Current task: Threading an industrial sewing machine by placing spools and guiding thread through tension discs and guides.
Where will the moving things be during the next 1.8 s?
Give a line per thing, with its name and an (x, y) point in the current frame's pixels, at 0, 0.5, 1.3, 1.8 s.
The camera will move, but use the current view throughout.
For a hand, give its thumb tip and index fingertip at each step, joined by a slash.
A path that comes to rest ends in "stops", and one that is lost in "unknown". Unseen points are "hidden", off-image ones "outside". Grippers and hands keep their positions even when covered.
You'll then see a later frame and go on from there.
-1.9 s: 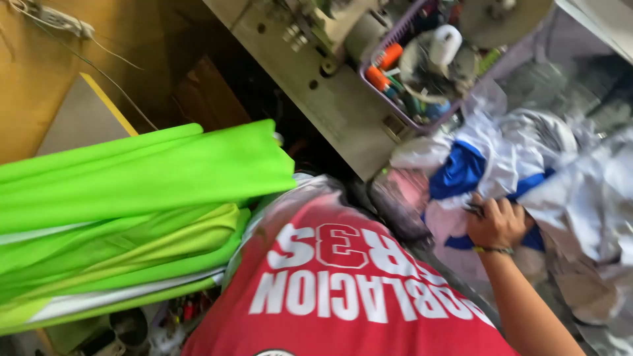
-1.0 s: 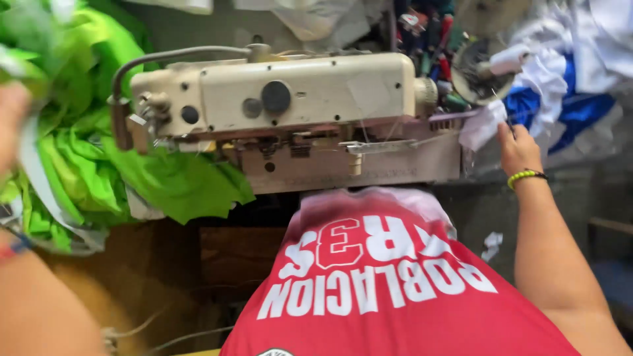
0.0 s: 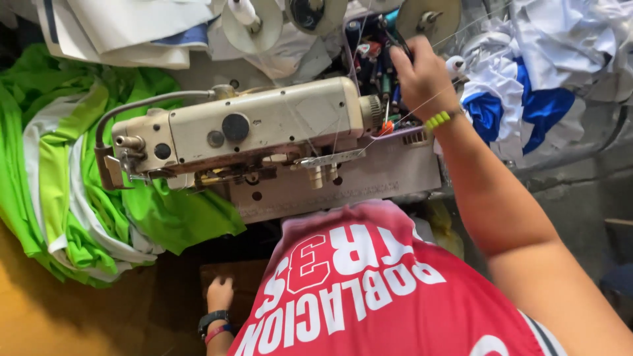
left hand: (230, 276)/(230, 278) (257, 284)/(256, 283) (259, 281)/(260, 280) (221, 246)/(225, 244)
right hand: (396, 50)/(403, 58) outside/(397, 3) outside/(255, 11) outside

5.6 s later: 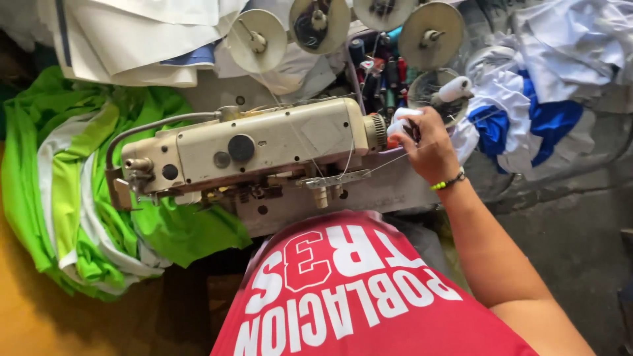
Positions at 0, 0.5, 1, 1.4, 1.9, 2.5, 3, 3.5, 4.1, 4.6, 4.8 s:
black thread snips: (410, 130) (421, 77) (414, 108) (410, 127) (412, 137) hidden hidden hidden (462, 193) (466, 221) (478, 236)
white thread spool: (399, 129) (369, 58) stops
white thread spool: (407, 116) (386, 70) stops
white thread spool: (454, 89) (455, 76) (407, 80) (397, 84) stops
slim lime thread spool: hidden hidden hidden hidden hidden hidden hidden hidden (446, 170) (468, 183) (488, 205)
right hand: (392, 129)/(405, 111) (425, 90)/(432, 92) (398, 91)/(413, 77) (402, 130)/(418, 142) (412, 142)/(410, 134) (452, 126)/(444, 122) (436, 122)/(441, 120) (422, 127)/(434, 135) (447, 177)/(441, 175) (480, 191)/(456, 174) (495, 215)/(469, 185)

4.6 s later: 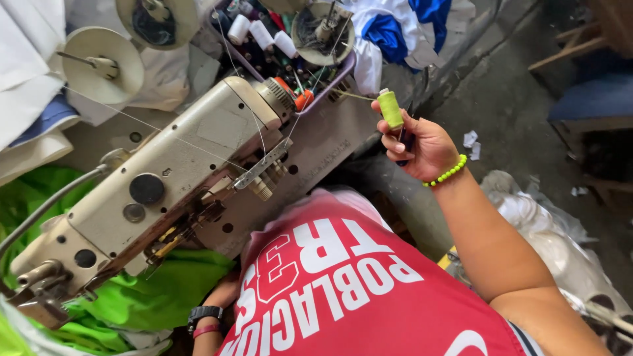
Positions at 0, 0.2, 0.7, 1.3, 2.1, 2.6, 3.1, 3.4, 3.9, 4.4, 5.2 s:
black thread snips: (405, 144) (421, 152) (446, 124) (341, 124) (368, 11) outside (397, 33) (399, 63) (402, 105) (382, 122) hidden
slim lime thread spool: (390, 109) (416, 120) (442, 98) (325, 136) (331, 13) (331, 13) (331, 13) (332, 18) (375, 131) (364, 148) (316, 202)
left hand: (233, 317)/(233, 325) (235, 311)/(234, 320) (261, 267)/(258, 275) (287, 260)/(286, 257) (300, 242)/(297, 245) (434, 70)/(449, 43) outside (432, 8)/(422, 13) (410, 47)/(403, 35) (377, 158)/(350, 149) (320, 205)/(306, 197)
right hand: (403, 111)/(376, 107) (425, 127)/(392, 111) (452, 105)/(426, 97) (330, 138)/(324, 138) (343, 14)/outside (380, 11)/(361, 21) (337, 52)/(312, 34) (326, 33)/(341, 5) (392, 129)/(372, 119) (376, 150)/(362, 141) (369, 83)/(369, 84)

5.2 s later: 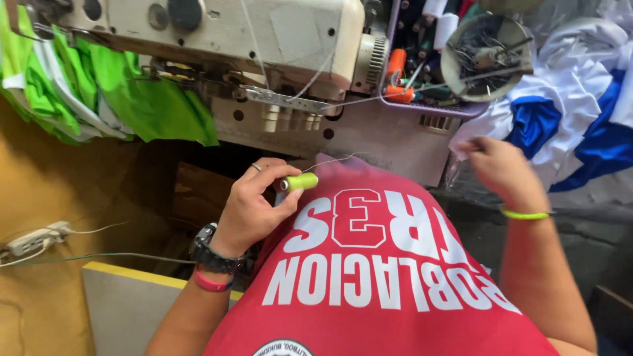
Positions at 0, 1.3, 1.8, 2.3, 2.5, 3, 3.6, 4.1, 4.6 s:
black thread snips: hidden hidden hidden hidden (593, 120) (482, 180) (478, 183) (551, 155) (604, 68)
slim lime thread spool: (300, 182) hidden hidden hidden (301, 142) (406, 183) (395, 197) (386, 170) (368, 176)
thick lime thread spool: hidden hidden hidden (576, 34) (609, 98) (437, 195) (429, 203) (520, 133) (631, 29)
right hand: (466, 147)/(466, 149) outside outside (543, 49)/(572, 23) (572, 107)/(598, 88) (448, 183)/(438, 152) (435, 197)/(422, 173) (515, 146)/(536, 122) (564, 43)/(626, 22)

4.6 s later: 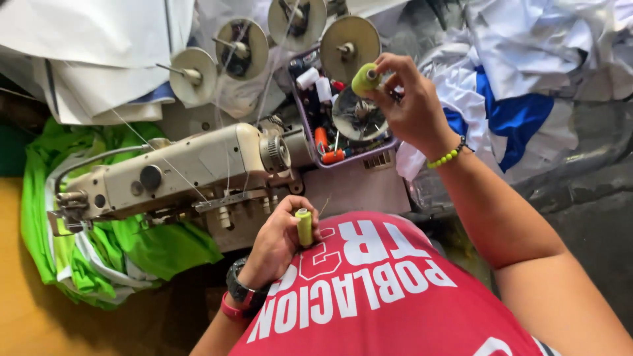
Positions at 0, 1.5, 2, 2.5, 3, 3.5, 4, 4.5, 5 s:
black thread snips: (394, 94) (372, 174) (398, 154) (429, 131) (495, 202) (454, 191) (451, 195) (448, 199) (445, 203)
thick lime thread spool: (366, 79) (366, 101) (355, 92) stops
left hand: (300, 221)/(310, 208) (339, 191)/(351, 186) (328, 199)/(338, 191) (326, 193)/(325, 189) (423, 175)/(422, 180) (398, 172)/(397, 182) (386, 162)/(407, 147) (377, 154)/(387, 152) (366, 163)/(366, 164)
right hand: (365, 92)/(378, 71) (350, 184)/(344, 179) (357, 101)/(359, 84) (410, 112)/(405, 116) (476, 157)/(464, 156) (404, 185)/(405, 155) (398, 151)/(390, 154) (400, 133)/(396, 130) (400, 165)/(387, 167)

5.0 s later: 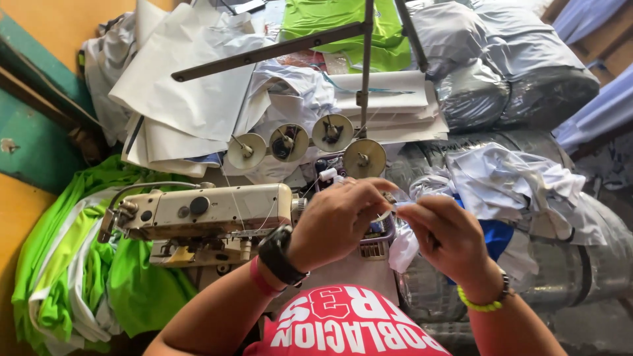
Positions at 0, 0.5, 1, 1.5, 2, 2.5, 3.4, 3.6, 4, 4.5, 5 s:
black thread snips: (432, 240) (432, 258) (454, 235) (472, 216) (494, 244) (496, 273) (433, 264) (513, 309) (411, 246) (352, 209) (321, 189)
left hand: (385, 206)/(384, 206) (396, 217)/(397, 217) (389, 198)/(394, 199) (364, 191)/(371, 187) (429, 238)/(430, 227) (431, 230)/(437, 225) (440, 236)/(442, 236) (421, 220)/(422, 220) (301, 293)/(287, 277) outside outside
right hand: (405, 212)/(397, 212) (413, 221)/(403, 211) (420, 205)/(409, 166) (430, 199)/(435, 195) (456, 226)/(454, 225) (466, 258)/(464, 257) (444, 263)/(421, 263) (520, 329)/(498, 340) (437, 283)/(440, 294) (383, 285)/(392, 294) (316, 201)/(315, 195)

